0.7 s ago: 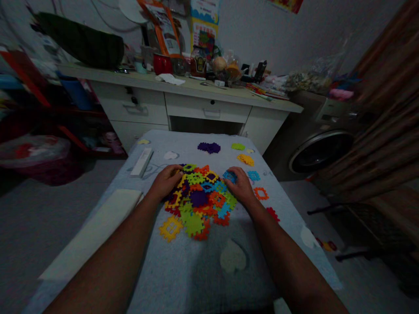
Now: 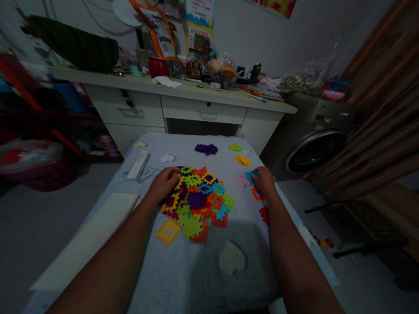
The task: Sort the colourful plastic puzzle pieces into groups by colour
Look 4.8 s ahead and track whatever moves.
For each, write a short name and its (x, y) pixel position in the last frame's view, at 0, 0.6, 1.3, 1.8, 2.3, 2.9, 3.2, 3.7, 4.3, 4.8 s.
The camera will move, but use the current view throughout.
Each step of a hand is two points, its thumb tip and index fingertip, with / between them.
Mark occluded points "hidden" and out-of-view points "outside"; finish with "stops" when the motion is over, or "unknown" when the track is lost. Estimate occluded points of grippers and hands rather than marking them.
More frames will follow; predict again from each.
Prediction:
blue puzzle piece: (218, 188) (218, 188) (216, 188) (217, 187) (229, 176) (255, 169) (255, 172) stops
right hand: (254, 176)/(254, 172) (225, 185)/(223, 184) (221, 190)/(220, 186) (219, 189)/(221, 185) (232, 176)/(233, 173) (260, 167)/(260, 165) (261, 171)/(261, 169) (260, 170)/(259, 167) (211, 184)/(208, 177) (212, 183)/(211, 179)

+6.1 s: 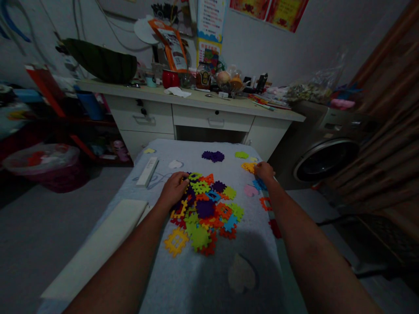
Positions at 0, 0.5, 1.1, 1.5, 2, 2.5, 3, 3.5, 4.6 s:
purple puzzle piece: (219, 186) (219, 186) (219, 183) (222, 184) (222, 179) (227, 173) (221, 181) (220, 171) (211, 159)
right hand: (256, 168)/(256, 168) (242, 164)/(241, 163) (218, 191)/(216, 179) (221, 182)/(223, 179) (223, 175)/(223, 175) (228, 175)/(225, 167) (220, 186)/(219, 175) (224, 170)/(224, 167) (204, 179)/(199, 176)

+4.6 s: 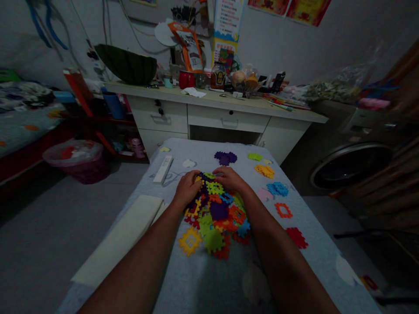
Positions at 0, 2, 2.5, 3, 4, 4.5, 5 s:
green puzzle piece: (210, 176) (256, 156) (257, 157) (257, 157) hidden hidden hidden
green puzzle piece: (240, 198) (240, 198) (240, 198) (240, 199) (255, 158) stops
right hand: (217, 180)/(212, 176) (265, 161)/(262, 159) (240, 177)/(236, 174) (245, 203)/(241, 194) (258, 161)/(259, 158) (253, 151)/(254, 151) (254, 158)/(255, 154)

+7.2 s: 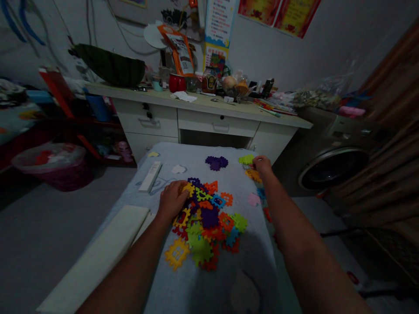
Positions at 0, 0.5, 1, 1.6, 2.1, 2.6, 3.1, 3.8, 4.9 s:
orange square frame piece: (227, 199) (227, 199) (227, 199) (224, 193) (223, 188) (255, 199) (275, 212) (273, 213) (274, 216)
left hand: (185, 190)/(187, 184) (186, 190)/(187, 185) (186, 190)/(187, 184) (189, 193)/(193, 186) (188, 189)/(192, 185) (191, 192)/(194, 186) (187, 214)/(188, 202) (188, 263)/(190, 210) (190, 238)/(192, 207)

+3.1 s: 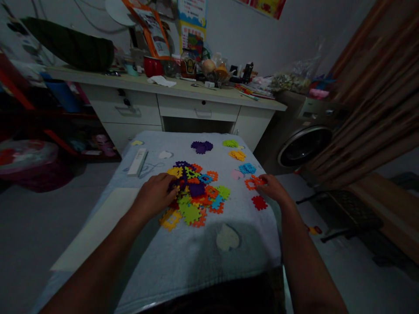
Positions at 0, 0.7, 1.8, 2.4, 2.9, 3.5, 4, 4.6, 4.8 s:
orange puzzle piece: (212, 176) (212, 176) (219, 174) (219, 177) (245, 178) (251, 185) (252, 185) stops
left hand: (176, 188)/(176, 180) (182, 227)/(179, 187) (181, 207)/(181, 183) (177, 210)/(182, 184) (179, 210)/(181, 184) (180, 211)/(182, 184) (180, 211)/(182, 184) (184, 218)/(184, 187) (188, 221)/(185, 187)
right hand: (257, 184)/(258, 179) (256, 183)/(259, 179) (220, 181)/(219, 168) (220, 182)/(219, 170) (247, 183)/(245, 173) (248, 189)/(247, 179) (256, 192)/(255, 188) (254, 199)/(253, 194) (235, 198)/(231, 190)

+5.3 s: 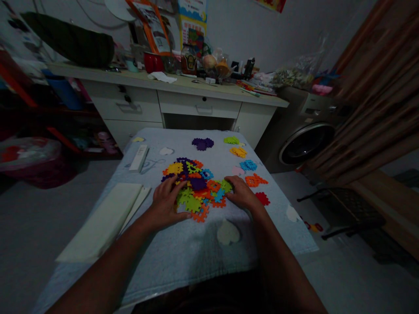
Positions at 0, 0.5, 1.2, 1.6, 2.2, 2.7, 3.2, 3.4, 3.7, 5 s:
green puzzle piece: (226, 186) (231, 178) (225, 162) (223, 161) (232, 140) (228, 139) stops
blue square frame piece: (207, 174) (207, 174) (207, 174) (207, 174) (207, 174) (207, 174) (207, 174) (207, 174) (208, 172) (240, 165)
left hand: (190, 214)/(187, 183) (189, 211)/(186, 183) (186, 201)/(185, 181) (179, 194)/(181, 180) (173, 191)/(178, 178) (173, 191)/(178, 179) (175, 190)/(178, 179) (177, 187)/(178, 178) (177, 191)/(177, 177) (177, 193)/(179, 179)
right hand: (227, 194)/(224, 180) (231, 184)/(231, 173) (226, 167)/(225, 160) (225, 166)/(224, 159) (233, 145)/(233, 142) (234, 142)/(231, 140) (221, 151)/(218, 149) (214, 167)/(210, 165) (213, 176)/(207, 169) (246, 168)/(241, 167)

